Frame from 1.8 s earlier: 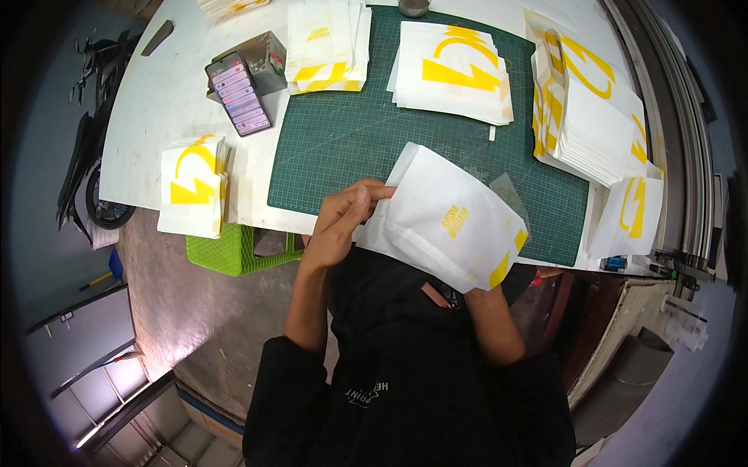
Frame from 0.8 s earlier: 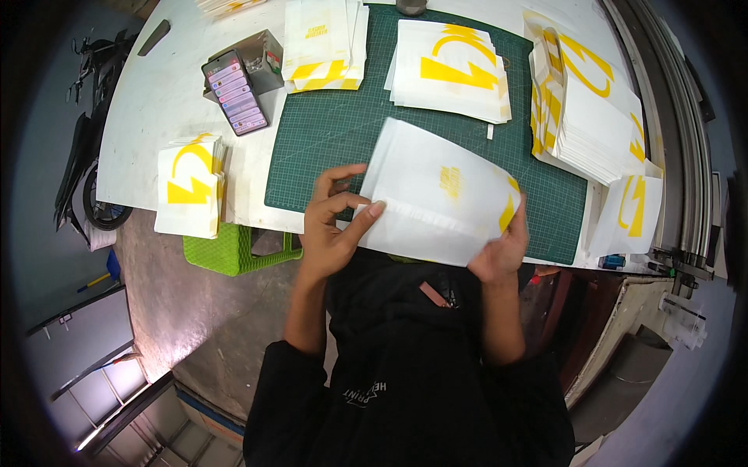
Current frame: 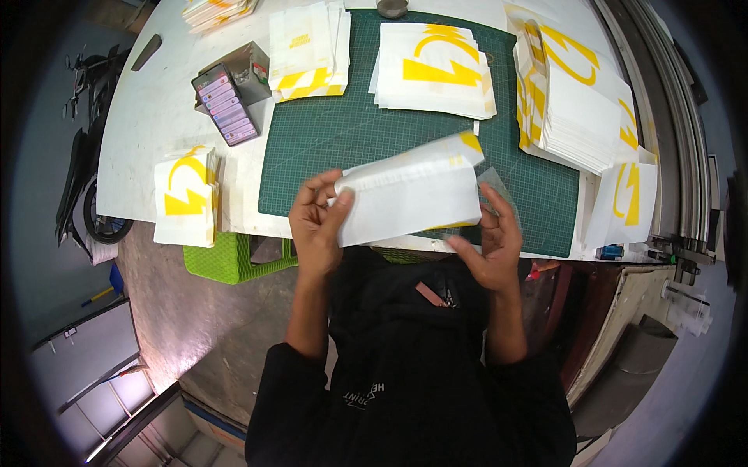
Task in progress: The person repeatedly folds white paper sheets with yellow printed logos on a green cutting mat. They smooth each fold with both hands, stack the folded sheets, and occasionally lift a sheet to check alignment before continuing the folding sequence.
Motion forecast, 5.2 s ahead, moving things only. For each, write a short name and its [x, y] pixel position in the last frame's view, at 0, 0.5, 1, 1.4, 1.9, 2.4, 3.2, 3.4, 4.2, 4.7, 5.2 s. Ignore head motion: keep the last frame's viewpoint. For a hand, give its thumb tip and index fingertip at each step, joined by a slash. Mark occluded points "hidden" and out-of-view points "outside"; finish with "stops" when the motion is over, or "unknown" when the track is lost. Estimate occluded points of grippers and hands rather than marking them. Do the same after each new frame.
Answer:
white paper bag with yellow logo: [409, 190] [417, 175] [417, 168] [425, 180] [414, 191] [433, 165] [433, 195] [430, 215] [417, 156] [410, 146] [406, 148]
left hand: [351, 202]/[324, 161] [376, 177]/[347, 152] [388, 191]/[349, 153] [386, 205]/[358, 165] [372, 189]/[364, 171] [376, 196]/[370, 190] [381, 226]/[373, 208] [378, 240]/[389, 218] [376, 183]/[345, 155] [419, 217]/[407, 175] [409, 214]/[403, 183]
right hand: [456, 230]/[485, 181] [462, 193]/[497, 158] [462, 195]/[482, 171] [453, 222]/[466, 199] [463, 209]/[466, 200] [471, 210]/[486, 198] [471, 231]/[470, 210] [472, 246]/[462, 216] [452, 187]/[476, 158] [440, 204]/[448, 181] [428, 210]/[434, 181]

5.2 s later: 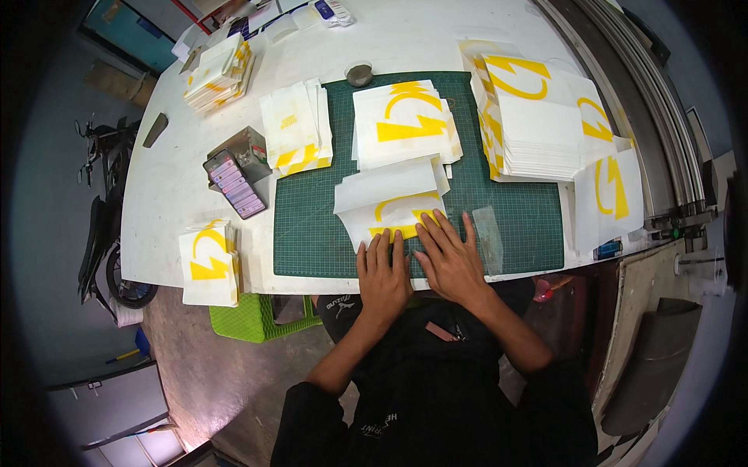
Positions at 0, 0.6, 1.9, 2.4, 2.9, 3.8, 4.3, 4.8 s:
white paper bag with yellow logo: [393, 202] [392, 200] [394, 199] [395, 199] [396, 199] [402, 217] [402, 211] [404, 210]
right hand: [420, 254]/[422, 227] [420, 254]/[420, 229] [420, 257]/[422, 233] [441, 250]/[447, 229] [420, 257]/[421, 232] [419, 289]/[428, 255] [410, 282]/[430, 246] [409, 285]/[428, 248]

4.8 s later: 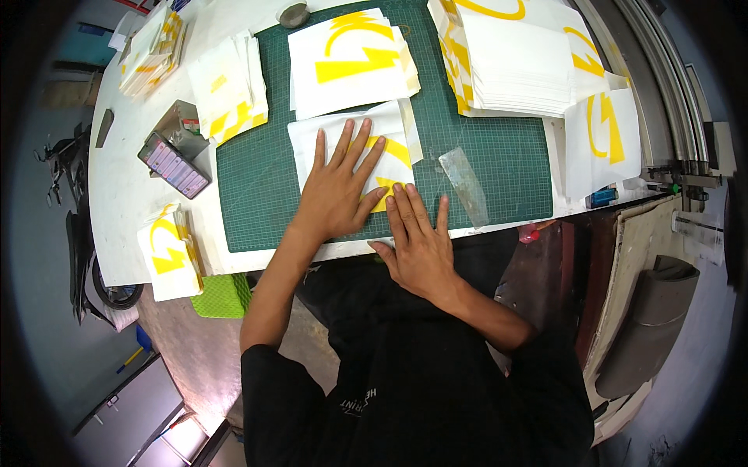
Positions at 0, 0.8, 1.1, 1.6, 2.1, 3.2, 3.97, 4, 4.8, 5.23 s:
white paper bag with yellow logo: [356, 160] [362, 171] [363, 174] [362, 176] [363, 175] [356, 191] [360, 195] [361, 201] [366, 208] [365, 211]
left hand: [382, 189]/[380, 138] [399, 206]/[394, 152] [398, 204]/[400, 156] [405, 211]/[403, 161] [408, 222]/[406, 165] [310, 249]/[282, 234] [320, 253]/[293, 230] [323, 253]/[295, 231] [352, 245]/[362, 231] [318, 245]/[324, 232]
right hand: [373, 244]/[390, 200] [386, 266]/[401, 222] [388, 266]/[403, 222] [433, 155]/[430, 127] [410, 123]/[398, 115] [443, 206]/[459, 146] [438, 224]/[440, 200] [439, 223]/[441, 200] [429, 236]/[425, 233] [408, 238]/[394, 226]

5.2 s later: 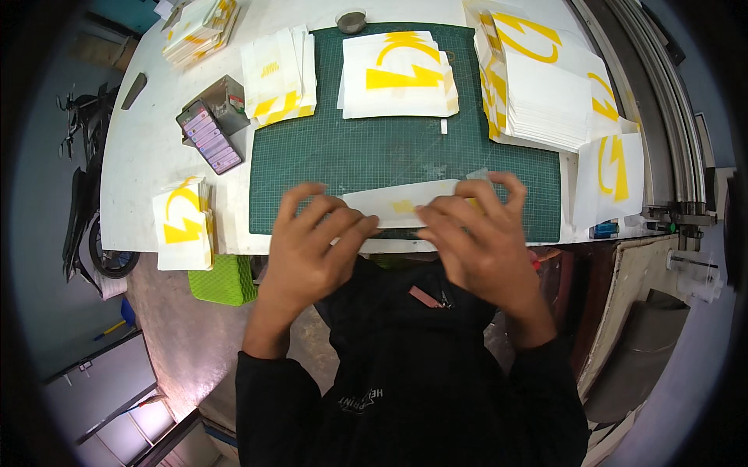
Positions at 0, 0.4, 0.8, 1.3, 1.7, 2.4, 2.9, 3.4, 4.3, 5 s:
white paper bag with yellow logo: [407, 207] [398, 212] [425, 207] [397, 188] [392, 179] [394, 175] [399, 173] [402, 187] stops
left hand: [356, 232]/[367, 219] [341, 234]/[354, 216] [320, 225]/[331, 211] [316, 175]/[335, 163] [359, 214]/[342, 205] [342, 189]/[344, 196] [369, 204]/[360, 173] [385, 231]/[386, 215] [393, 247]/[387, 214] [399, 247]/[393, 210]
right hand: [440, 237]/[431, 223] [493, 227]/[489, 210] [463, 227]/[459, 217] [448, 175]/[446, 174] [455, 183]/[464, 180] [443, 218]/[460, 191] [444, 202]/[444, 174] [435, 230]/[430, 211] [429, 244]/[433, 213] [431, 235]/[437, 208]

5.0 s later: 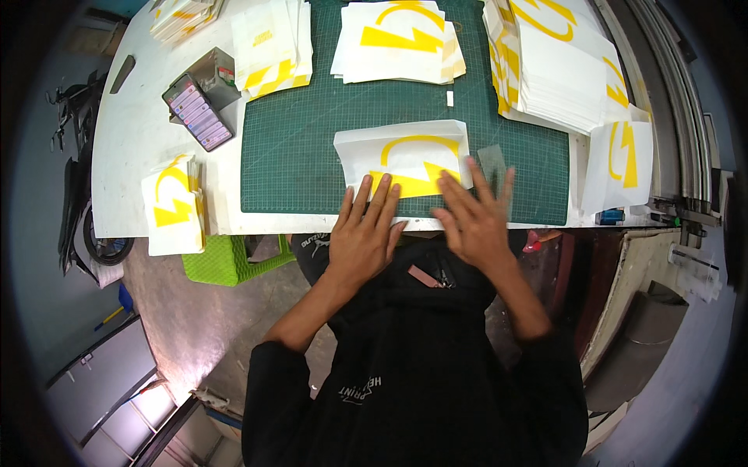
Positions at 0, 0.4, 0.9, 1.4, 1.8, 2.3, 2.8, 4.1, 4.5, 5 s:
white paper bag with yellow logo: [402, 160] [404, 159] [401, 160] [408, 162] [407, 161] [409, 161] [410, 159] [390, 169] stops
clear plastic creasing strip: [494, 170] [494, 170] [494, 170] [494, 170] [494, 170] [494, 170] [494, 170] [494, 170] [481, 174] [398, 153]
left hand: [401, 223]/[396, 183] [426, 221]/[402, 177] [444, 232]/[422, 181] [442, 233]/[422, 187] [394, 202]/[399, 169] [394, 185]/[386, 141] [386, 178]/[386, 137] [411, 167]/[393, 119] [417, 175]/[395, 120] [425, 181]/[372, 114]
right hand: [435, 212]/[442, 183] [452, 206]/[462, 184] [414, 151]/[409, 129] [402, 196]/[410, 151] [407, 181]/[414, 145] [406, 181]/[417, 144] [444, 142]/[451, 120] [407, 130]/[416, 128] [485, 187]/[506, 180] [423, 163]/[416, 146]

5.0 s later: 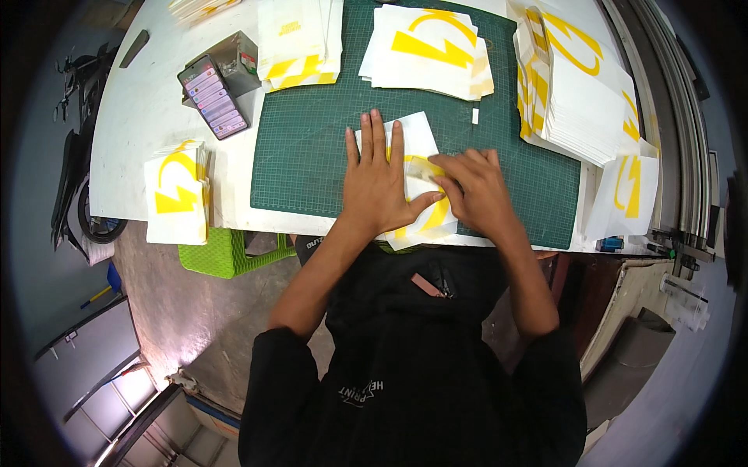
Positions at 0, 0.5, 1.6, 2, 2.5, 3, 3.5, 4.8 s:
white paper bag with yellow logo: [404, 180] [406, 179] [430, 179] [432, 189] [433, 196] [431, 193] [435, 197] [291, 38]
clear plastic creasing strip: [430, 170] [422, 116] [486, 185] [431, 119] [425, 173] [498, 185] [516, 195] hidden
left hand: [440, 194]/[393, 121] [439, 194]/[384, 122] [473, 225]/[470, 181] [479, 236]/[472, 186] [407, 91]/[434, 113] [416, 156]/[401, 129] [420, 212]/[393, 192] [357, 52]/[321, 30]
right hand: [440, 176]/[436, 159] [431, 124]/[434, 107] [489, 195]/[489, 190] [439, 127]/[439, 118] [440, 186]/[434, 174] [498, 197]/[501, 185] [454, 212]/[472, 194] [447, 97]/[450, 74]

